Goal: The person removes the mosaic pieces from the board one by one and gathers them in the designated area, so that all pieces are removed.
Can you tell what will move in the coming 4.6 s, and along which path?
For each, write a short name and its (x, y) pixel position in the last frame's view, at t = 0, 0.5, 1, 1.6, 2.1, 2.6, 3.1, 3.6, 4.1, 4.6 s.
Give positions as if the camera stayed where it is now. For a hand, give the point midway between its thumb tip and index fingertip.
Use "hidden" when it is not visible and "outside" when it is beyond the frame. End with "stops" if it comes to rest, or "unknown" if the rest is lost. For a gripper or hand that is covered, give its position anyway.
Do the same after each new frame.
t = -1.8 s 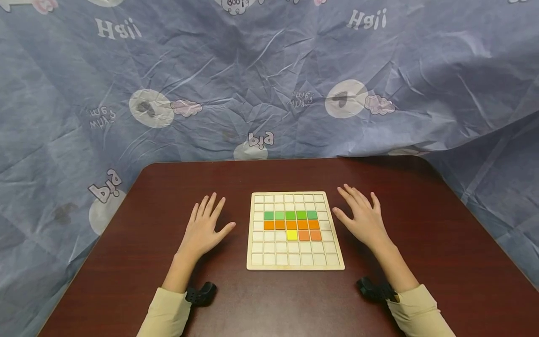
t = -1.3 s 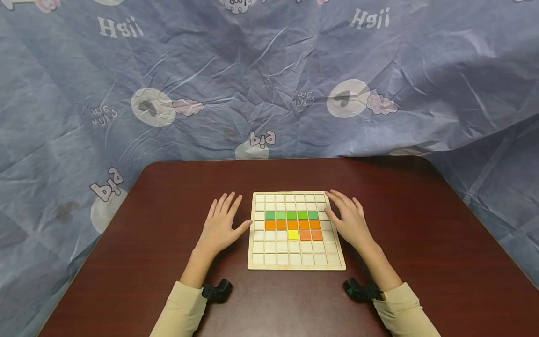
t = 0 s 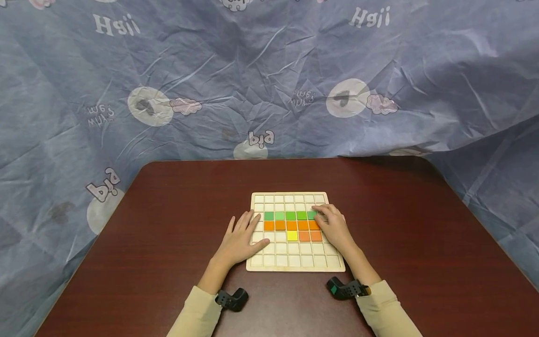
mint green square tile: (311, 215) (311, 215) (311, 215) (314, 215) (335, 210) (339, 214) stops
right hand: (318, 212) (318, 214) (318, 214) (319, 214) (340, 208) (345, 212) (344, 213) (345, 211) (341, 203) (317, 208)

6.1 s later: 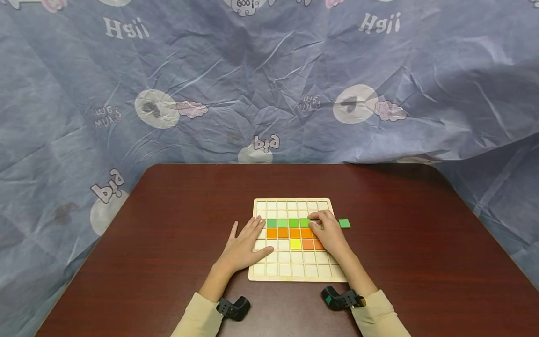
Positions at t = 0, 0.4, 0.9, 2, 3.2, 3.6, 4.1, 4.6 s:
lime green square tile: (304, 223) (305, 223) (305, 223) (309, 220) (354, 211) (359, 217) (359, 221) (359, 221)
right hand: (314, 221) (314, 221) (313, 222) (315, 217) (360, 208) (365, 215) (364, 218) (364, 219)

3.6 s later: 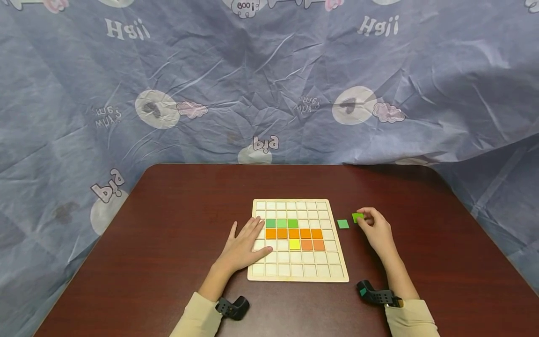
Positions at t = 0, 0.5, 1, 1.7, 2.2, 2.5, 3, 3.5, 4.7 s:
right hand: (364, 215) (363, 219) (363, 220) (363, 220) (366, 214) (362, 210) (347, 207) (317, 209) (300, 219)

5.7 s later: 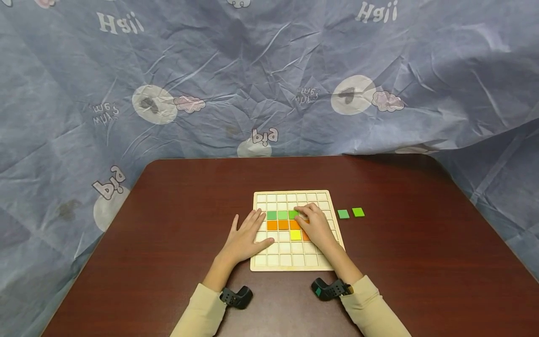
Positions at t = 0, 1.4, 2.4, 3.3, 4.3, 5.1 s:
bright green square tile: (293, 214) (294, 216) (302, 213) (355, 206) (374, 210) (374, 210)
right hand: (300, 213) (301, 214) (310, 211) (362, 204) (380, 208) (382, 208)

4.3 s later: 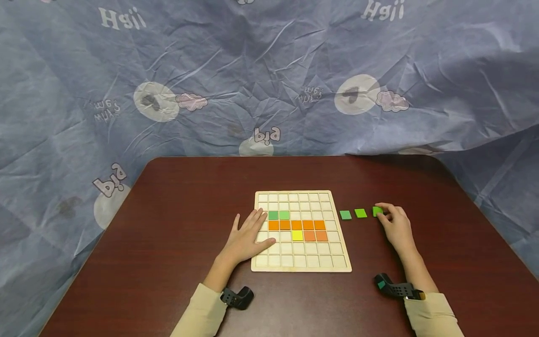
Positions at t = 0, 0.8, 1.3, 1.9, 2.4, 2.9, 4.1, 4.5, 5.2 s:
right hand: (384, 209) (385, 209) (386, 208) (372, 204) (339, 209) (313, 208) (290, 212) stops

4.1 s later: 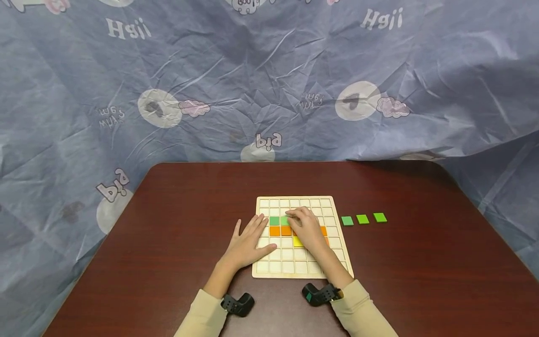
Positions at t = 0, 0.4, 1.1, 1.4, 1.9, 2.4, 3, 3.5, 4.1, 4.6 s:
pale green square tile: (285, 221) (285, 221) (285, 220) (286, 221) (288, 222) (291, 219) (306, 217) (339, 212) (380, 208) (394, 213)
right hand: (292, 217) (291, 219) (290, 219) (290, 220) (293, 220) (296, 215) (312, 213) (345, 210) (387, 204) (402, 208)

